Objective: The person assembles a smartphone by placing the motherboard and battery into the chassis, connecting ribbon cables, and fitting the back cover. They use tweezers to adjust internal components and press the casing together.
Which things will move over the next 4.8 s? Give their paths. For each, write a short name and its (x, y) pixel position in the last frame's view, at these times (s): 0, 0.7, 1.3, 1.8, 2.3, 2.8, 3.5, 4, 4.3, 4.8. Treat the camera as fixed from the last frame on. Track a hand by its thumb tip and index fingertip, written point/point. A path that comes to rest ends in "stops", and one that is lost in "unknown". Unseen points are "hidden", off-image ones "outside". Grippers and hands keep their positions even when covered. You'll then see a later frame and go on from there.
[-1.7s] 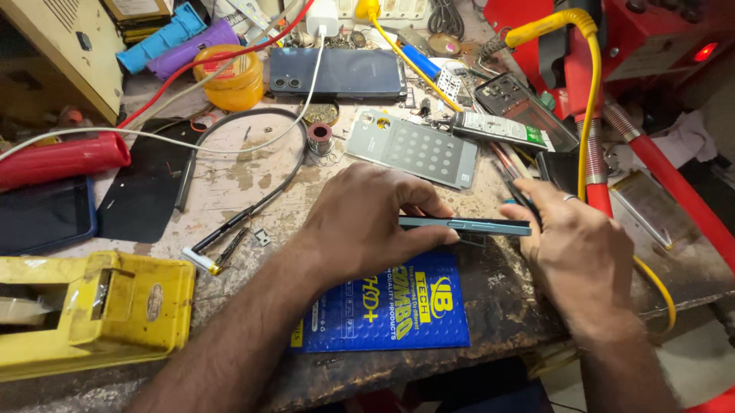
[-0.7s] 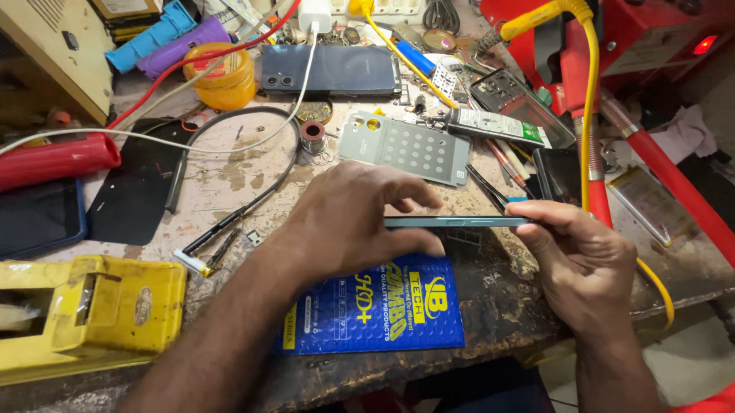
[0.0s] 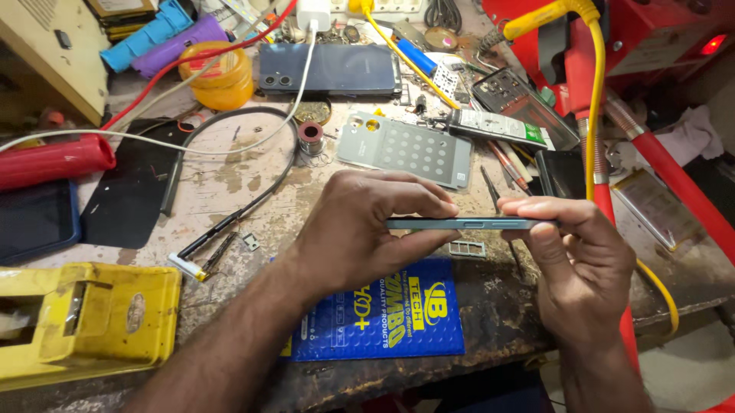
light blue smartphone chassis: (471, 224) (469, 216) (448, 195) (442, 191) (463, 210) (481, 165) (442, 186) (442, 197) (442, 199) (452, 207)
left hand: (448, 237)/(449, 215) (452, 229)/(450, 212) (421, 171)/(425, 168) (408, 162)/(413, 155) (461, 199)/(428, 145) (487, 234)/(480, 172) (421, 190)/(422, 170) (417, 196)/(425, 180) (416, 202)/(424, 185) (417, 206)/(423, 188)
right hand: (535, 224)/(527, 217) (521, 223)/(523, 194) (545, 175)/(515, 174) (543, 187)/(514, 187) (532, 192)/(516, 168) (487, 180)/(495, 130) (443, 198)/(440, 166) (435, 203)/(440, 174) (430, 199)/(433, 173) (440, 216)/(451, 180)

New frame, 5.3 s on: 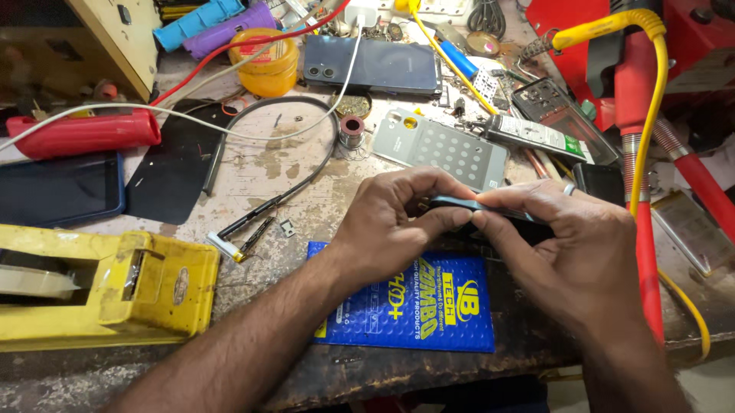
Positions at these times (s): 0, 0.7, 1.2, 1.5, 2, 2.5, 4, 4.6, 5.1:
light blue smartphone chassis: (487, 216) (515, 226) (522, 229) (510, 178) (514, 193) (507, 174) (455, 195) (514, 199) (513, 206)
left hand: (466, 220)/(472, 205) (459, 220)/(466, 202) (461, 220)/(469, 199) (466, 193)/(469, 149) (482, 208)/(512, 174) (479, 188)/(482, 138) (471, 215)/(474, 187) (483, 221)/(496, 180) (478, 225)/(496, 184)
right hand: (481, 216)/(491, 193) (519, 242)/(543, 179) (556, 241)/(559, 205) (552, 219)/(559, 184) (532, 204)/(549, 168) (554, 175)/(565, 154) (490, 198)/(495, 171) (527, 205)/(543, 170) (524, 215)/(538, 185)

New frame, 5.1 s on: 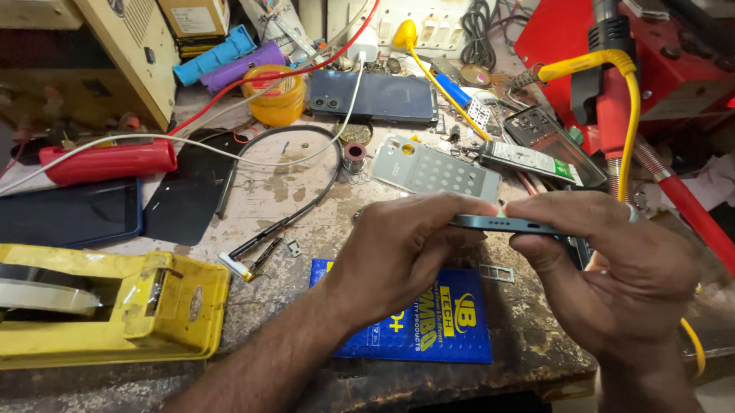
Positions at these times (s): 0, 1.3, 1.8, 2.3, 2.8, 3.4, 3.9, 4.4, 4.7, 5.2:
light blue smartphone chassis: (505, 226) (479, 219) (484, 215) (499, 215) (450, 300) (429, 294) (450, 299) stops
small red-capped screwdriver: (535, 198) (535, 198) (535, 198) (535, 198) (535, 198) (535, 198) (535, 198) (535, 198) (535, 198) (547, 208)
left hand: (474, 244)/(489, 206) (462, 236)/(456, 211) (454, 225)/(460, 199) (459, 233)/(470, 196) (378, 348)/(329, 278) (413, 345)/(375, 224) (419, 370)/(425, 249) (451, 349)/(453, 242) (445, 318)/(448, 259) (450, 353)/(449, 258)
right hand: (516, 234)/(527, 207) (503, 228)/(510, 204) (510, 224)/(520, 200) (542, 221)/(551, 205) (477, 310)/(468, 294) (486, 329)/(505, 269) (508, 258)/(522, 256) (563, 223)/(566, 215) (534, 220)/(540, 208) (558, 233)/(562, 201)

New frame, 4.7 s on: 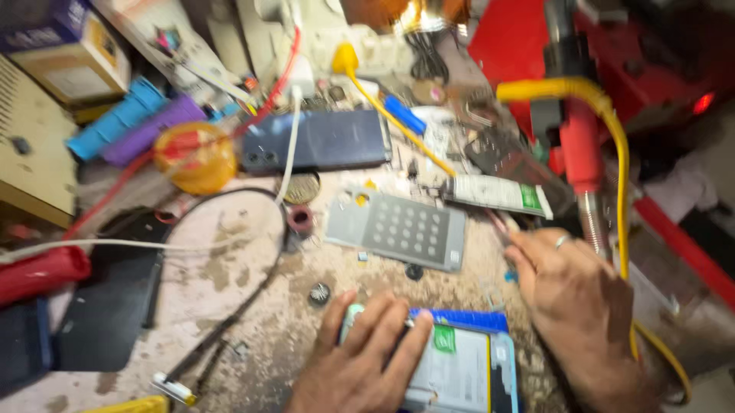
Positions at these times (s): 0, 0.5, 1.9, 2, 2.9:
small red-capped screwdriver: (503, 229) (520, 244) (454, 270) (455, 267) (412, 284)
left hand: (425, 385)/(422, 316) outside/(422, 321) outside/(390, 308) outside/(376, 300) outside/(360, 287)
right hand: (508, 256)/(513, 241) (535, 271)/(535, 233) (441, 282)/(442, 269) (444, 281)/(447, 271) (418, 290)/(415, 275)

